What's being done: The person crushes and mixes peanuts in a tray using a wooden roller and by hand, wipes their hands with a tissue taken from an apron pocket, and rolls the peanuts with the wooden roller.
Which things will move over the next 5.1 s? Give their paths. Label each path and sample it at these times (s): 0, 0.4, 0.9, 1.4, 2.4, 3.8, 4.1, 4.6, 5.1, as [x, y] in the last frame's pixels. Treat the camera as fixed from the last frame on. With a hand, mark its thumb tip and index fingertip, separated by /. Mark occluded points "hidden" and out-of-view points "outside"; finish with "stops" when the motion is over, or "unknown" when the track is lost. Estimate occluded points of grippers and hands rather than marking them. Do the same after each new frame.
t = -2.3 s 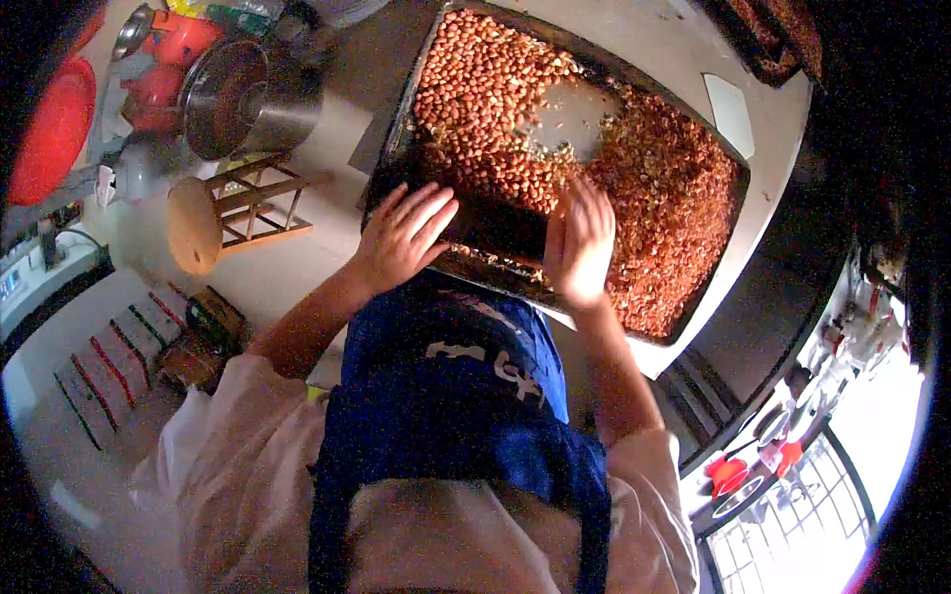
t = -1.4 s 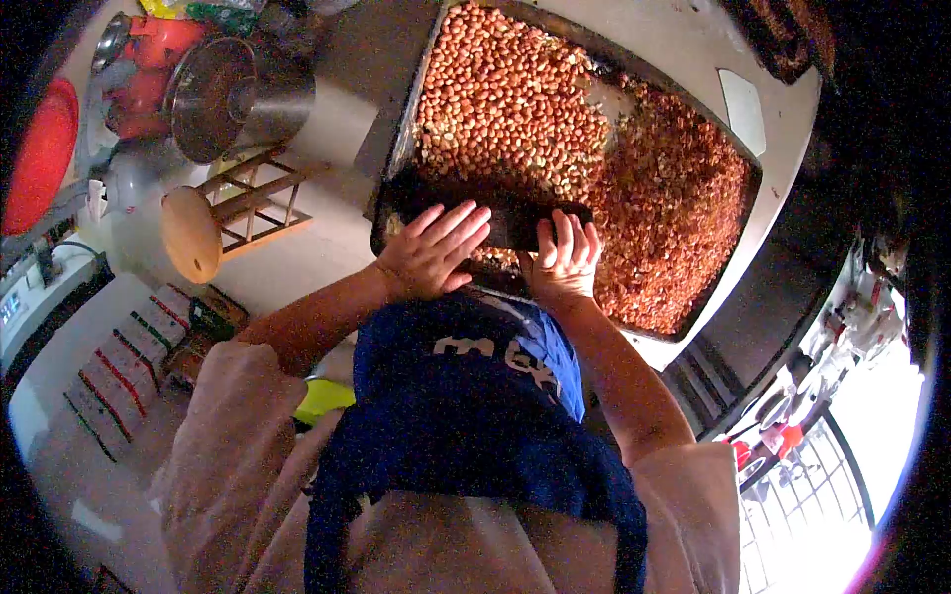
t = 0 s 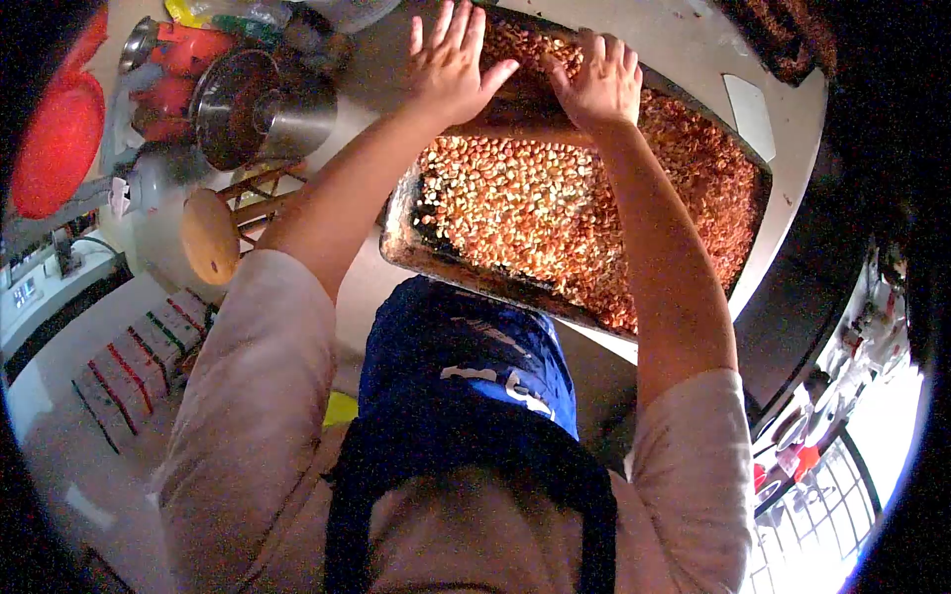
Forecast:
wooden roller: [513, 119] [530, 182] [540, 147] [512, 225] [534, 211] stops
white tissue: hidden hidden hidden hidden hidden hidden hidden [431, 543] [402, 565]
left hand: [511, 68]/[475, 8] [521, 211]/[509, 138] [543, 163]/[521, 82] [488, 256]/[496, 201] [392, 335]/[411, 326] [441, 473]/[438, 454] [436, 477]/[440, 460] [404, 552]/[424, 529] [362, 579]/[385, 551]
right hand: [544, 62]/[591, 33] [549, 193]/[577, 153] [543, 154]/[582, 114] [543, 263]/[570, 215] [505, 452]/[515, 447] [465, 477]/[473, 475] [463, 478]/[471, 476] [440, 544]/[439, 518] [411, 581]/[423, 577]

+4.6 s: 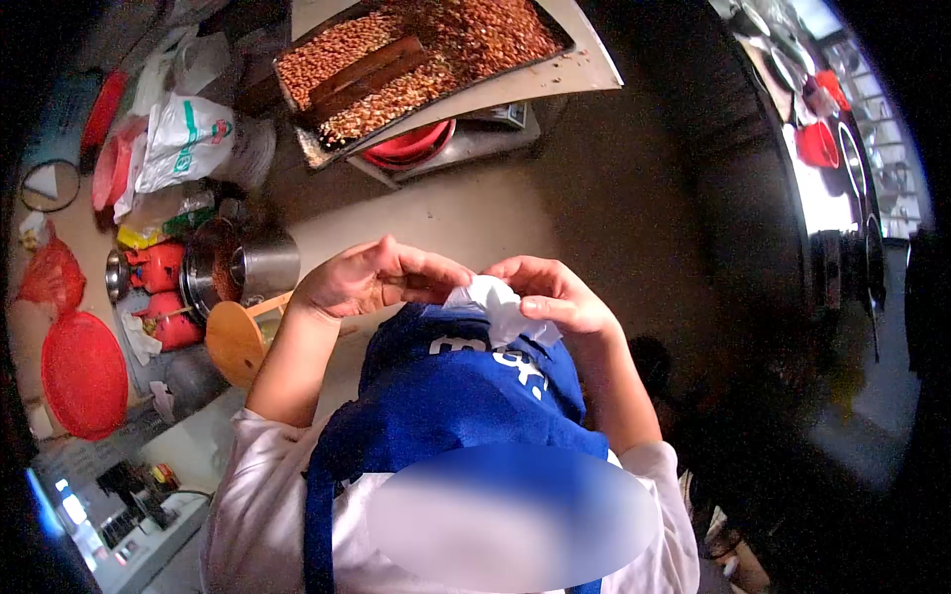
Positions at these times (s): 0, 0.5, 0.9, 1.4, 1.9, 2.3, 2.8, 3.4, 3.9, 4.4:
white tissue: [499, 309] [473, 368] [491, 406] hidden hidden hidden hidden hidden hidden hidden
left hand: [384, 237]/[462, 283] [309, 293]/[358, 261] [145, 483]/[185, 432] [165, 444]/[230, 396] [247, 342]/[318, 317] [300, 285]/[341, 278] [314, 258]/[352, 260] [295, 268]/[325, 266] [303, 257]/[330, 252] [299, 262]/[325, 250]
right hand: [522, 309]/[489, 280] [519, 399]/[538, 376] [508, 441]/[515, 400] outside/[498, 583] unknown

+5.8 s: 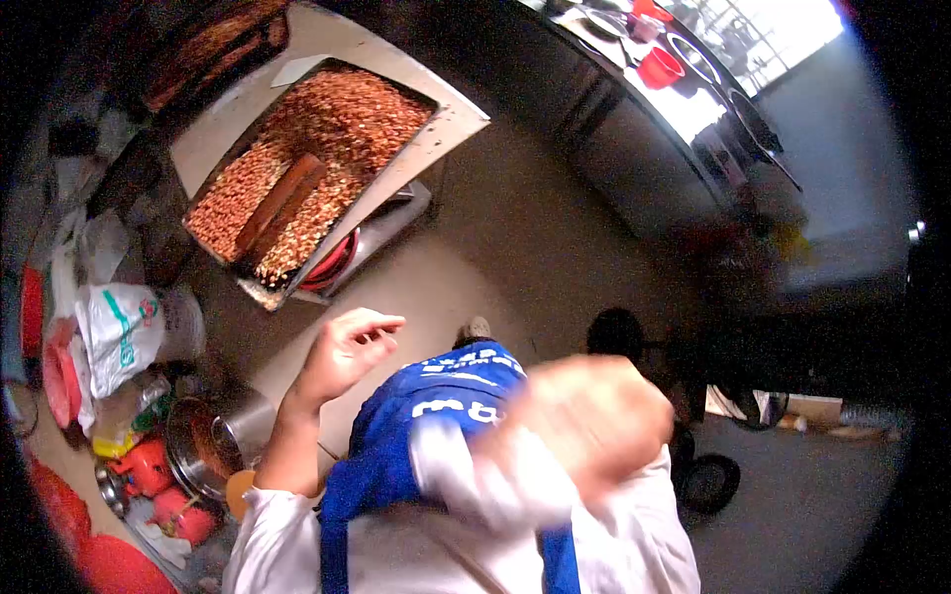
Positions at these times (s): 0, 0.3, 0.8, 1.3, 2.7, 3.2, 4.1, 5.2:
wooden roller: [279, 206] [279, 206] [279, 206] [275, 205] [307, 224] [309, 222] [312, 223] [254, 214]
white tissue: [483, 475] [426, 336] hidden hidden hidden hidden hidden hidden
peanuts: [312, 160] [312, 160] [312, 160] [312, 160] [286, 174] [289, 176] [286, 176] [274, 179]
left hand: [392, 344]/[399, 325] [412, 342]/[413, 327] [393, 251]/[388, 251] [240, 239]/[229, 240] [239, 216]/[212, 227] [251, 200]/[221, 203] [249, 227]/[221, 232] [227, 202]/[194, 207]
right hand: [558, 481]/[531, 478] [439, 345]/[446, 343] [429, 280]/[429, 275] [314, 192]/[297, 178] [311, 218]/[275, 208] [310, 219]/[274, 208] [309, 219]/[275, 209] [235, 186]/[238, 163]

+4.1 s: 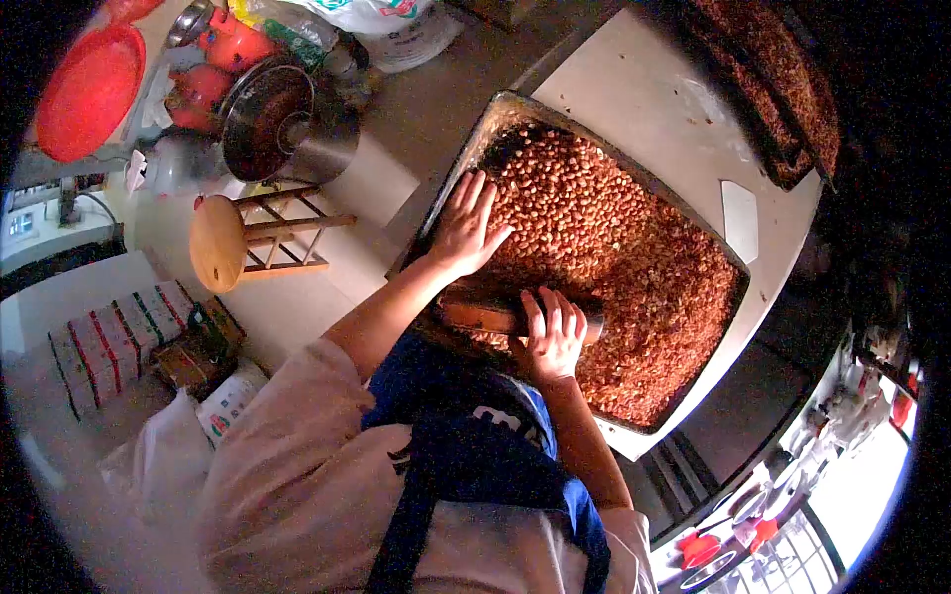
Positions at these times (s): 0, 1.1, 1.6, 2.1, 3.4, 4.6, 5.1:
wooden roller: [519, 318] [528, 227] [518, 225] [509, 253] [529, 220] [545, 199] [543, 199]
peanuts: [587, 260] [573, 281] stops
left hand: [506, 228]/[493, 183] [536, 203]/[525, 131] [525, 209]/[512, 143] [474, 269]/[507, 219] [508, 237]/[518, 176] [560, 174]/[545, 105] [501, 212]/[537, 165]
right hand: [518, 330]/[527, 291] [565, 204]/[606, 193] [544, 205]/[586, 193] [524, 291]/[552, 242] [549, 240]/[584, 202] [566, 180]/[610, 159] [554, 242]/[584, 191]

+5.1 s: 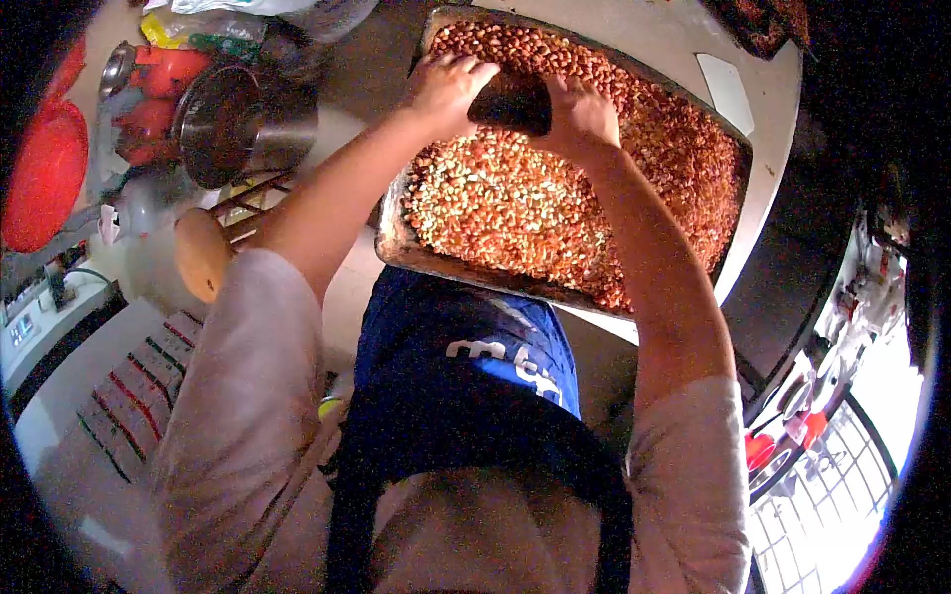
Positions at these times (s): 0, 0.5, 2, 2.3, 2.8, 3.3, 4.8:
wooden roller: [511, 102] [504, 207] [500, 119] [501, 168] [493, 163] [505, 111] [553, 85]
peanuts: [565, 186] [595, 158] [555, 125] stops
left hand: [470, 123]/[493, 66] [454, 225]/[479, 165] [505, 92]/[465, 30] [503, 203]/[482, 127] [472, 203]/[470, 145] [504, 110]/[478, 47] [564, 43]/outside
right hand: [534, 139]/[552, 80] [592, 73]/[625, 67] [522, 78]/[559, 61] [514, 185]/[547, 137] [520, 195]/[552, 149] [525, 120]/[559, 85] [582, 33]/[607, 39]

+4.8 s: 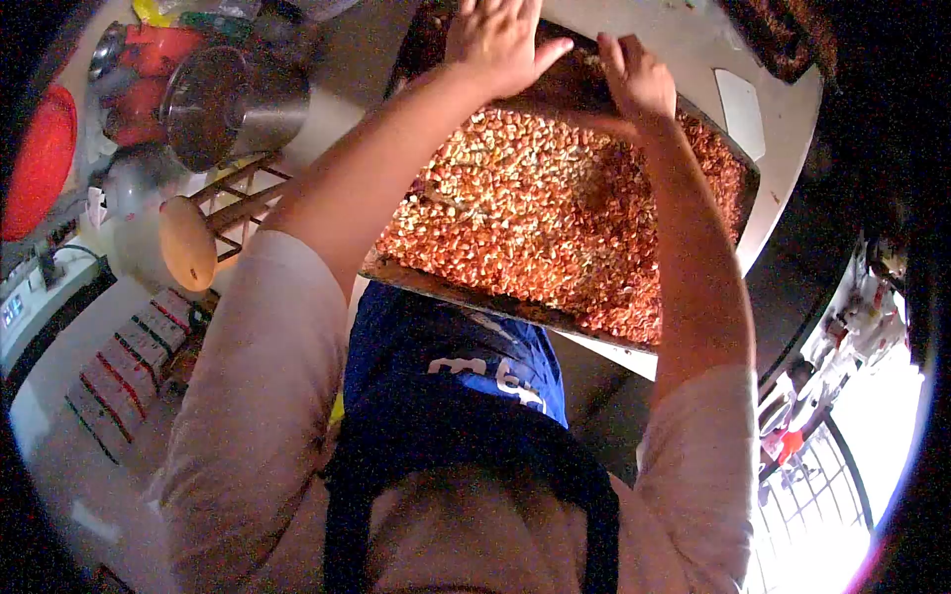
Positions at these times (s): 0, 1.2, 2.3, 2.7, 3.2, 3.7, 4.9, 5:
wooden roller: [553, 98] [521, 144] [510, 83] [516, 125] [491, 208] stops
peanuts: [557, 200] [557, 200] [557, 200] [557, 200] [621, 161] [650, 136] [601, 113] [595, 127]
left hand: [571, 50]/outside [492, 168]/[509, 103] [520, 44]/outside [473, 145]/[495, 78] [493, 72]/[470, 20] [510, 82]/[505, 52] [494, 61]/[477, 27] [502, 74]/[479, 33]
right hand: [593, 40]/[619, 47] [554, 176]/[568, 112] [530, 65]/[577, 45] [539, 161]/[569, 95] [606, 79]/[635, 83] [511, 117]/[532, 79] [532, 84]/[544, 56] [515, 76]/[530, 47]

